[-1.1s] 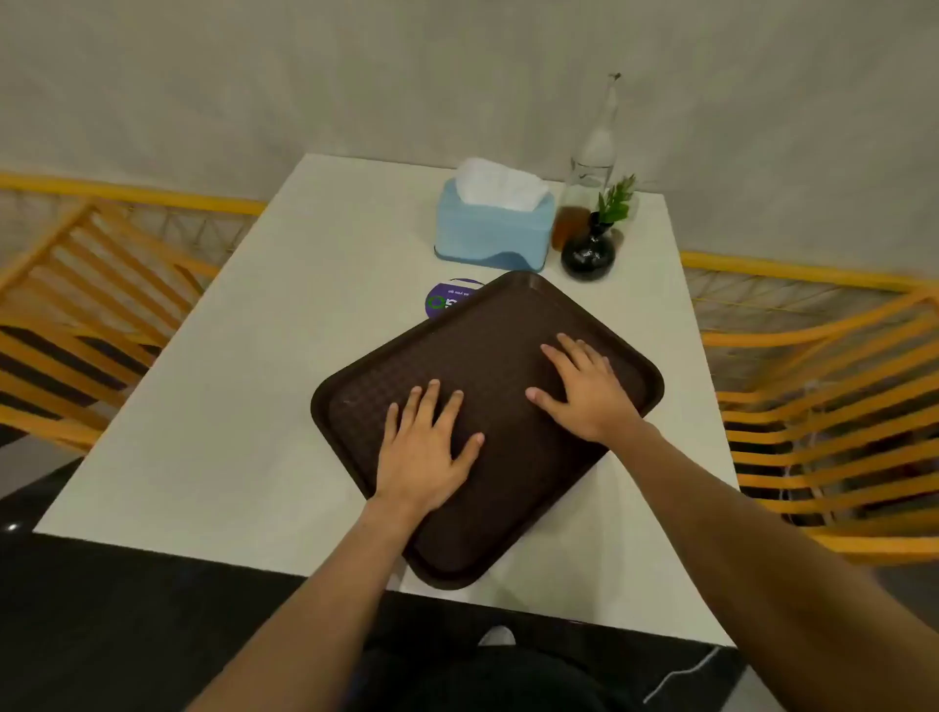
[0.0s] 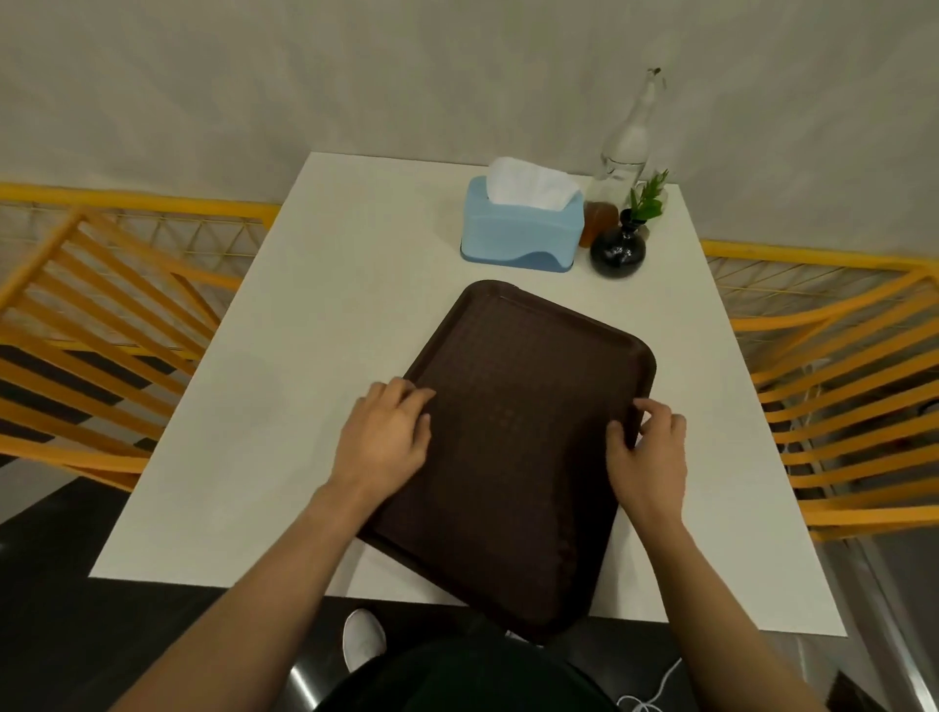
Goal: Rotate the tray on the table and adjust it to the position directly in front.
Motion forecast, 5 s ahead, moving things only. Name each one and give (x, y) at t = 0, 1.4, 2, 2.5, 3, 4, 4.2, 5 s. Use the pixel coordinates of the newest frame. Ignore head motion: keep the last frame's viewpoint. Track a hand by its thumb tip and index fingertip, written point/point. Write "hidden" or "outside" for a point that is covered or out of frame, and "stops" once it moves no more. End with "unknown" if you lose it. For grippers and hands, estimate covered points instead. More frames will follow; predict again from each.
dark brown plastic tray: (509, 433) (357, 421) (342, 364) (324, 353) (332, 359) (329, 361) (327, 361) (323, 340)
left hand: (423, 418)/(426, 394) (253, 458)/(224, 409) (252, 391)/(221, 352) (233, 379)/(204, 338) (242, 388)/(213, 344) (240, 388)/(212, 345) (242, 389)/(213, 344) (396, 262)/(375, 205)
right hand: (613, 423)/(636, 406) (428, 473)/(482, 426) (405, 401)/(450, 360) (379, 391)/(430, 353) (387, 403)/(438, 364) (381, 402)/(436, 365) (381, 402)/(436, 364) (506, 264)/(537, 246)

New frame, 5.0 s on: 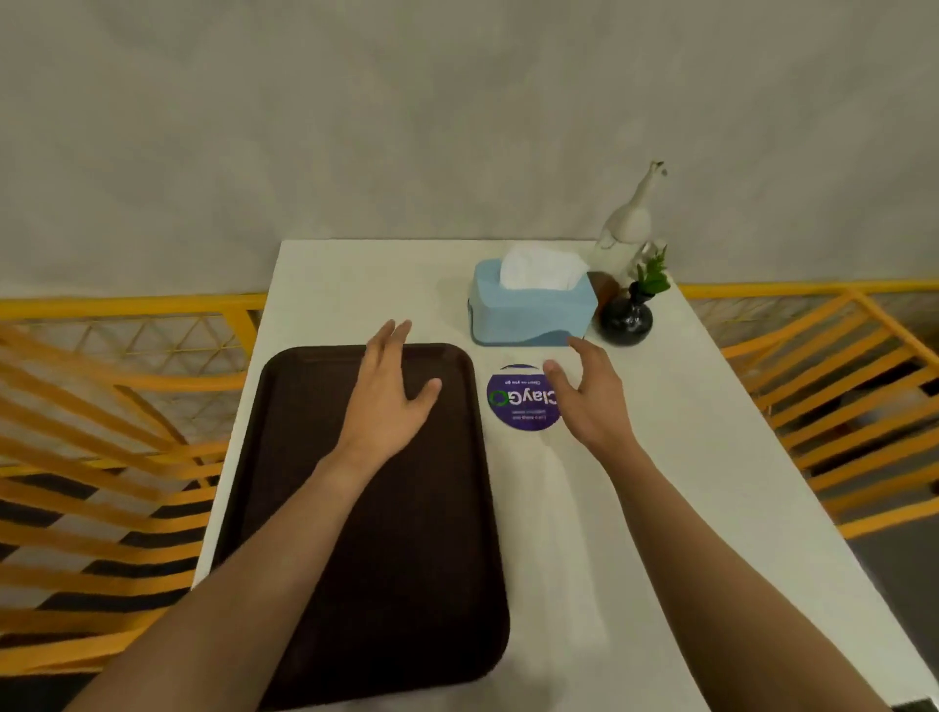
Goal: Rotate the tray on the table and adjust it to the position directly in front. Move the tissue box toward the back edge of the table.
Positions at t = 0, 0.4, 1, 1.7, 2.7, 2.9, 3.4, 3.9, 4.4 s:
light blue tissue box: (533, 302) (533, 301) (527, 302) (428, 283) (336, 258) (339, 257) (332, 242) stops
left hand: (437, 378)/(405, 319) (520, 329)/(450, 280) (518, 330)/(486, 294) (406, 316)/(370, 276) (308, 281)/(279, 246) (314, 277)/(288, 244) (307, 274)/(275, 232) (303, 272)/(273, 228) (302, 272)/(272, 241)
right hand: (548, 363)/(570, 339) (563, 306)/(592, 277) (548, 330)/(581, 299) (453, 313)/(486, 283) (354, 279)/(387, 245) (355, 273)/(387, 244) (352, 259)/(380, 231) (365, 266)/(384, 233) (365, 266)/(383, 231)

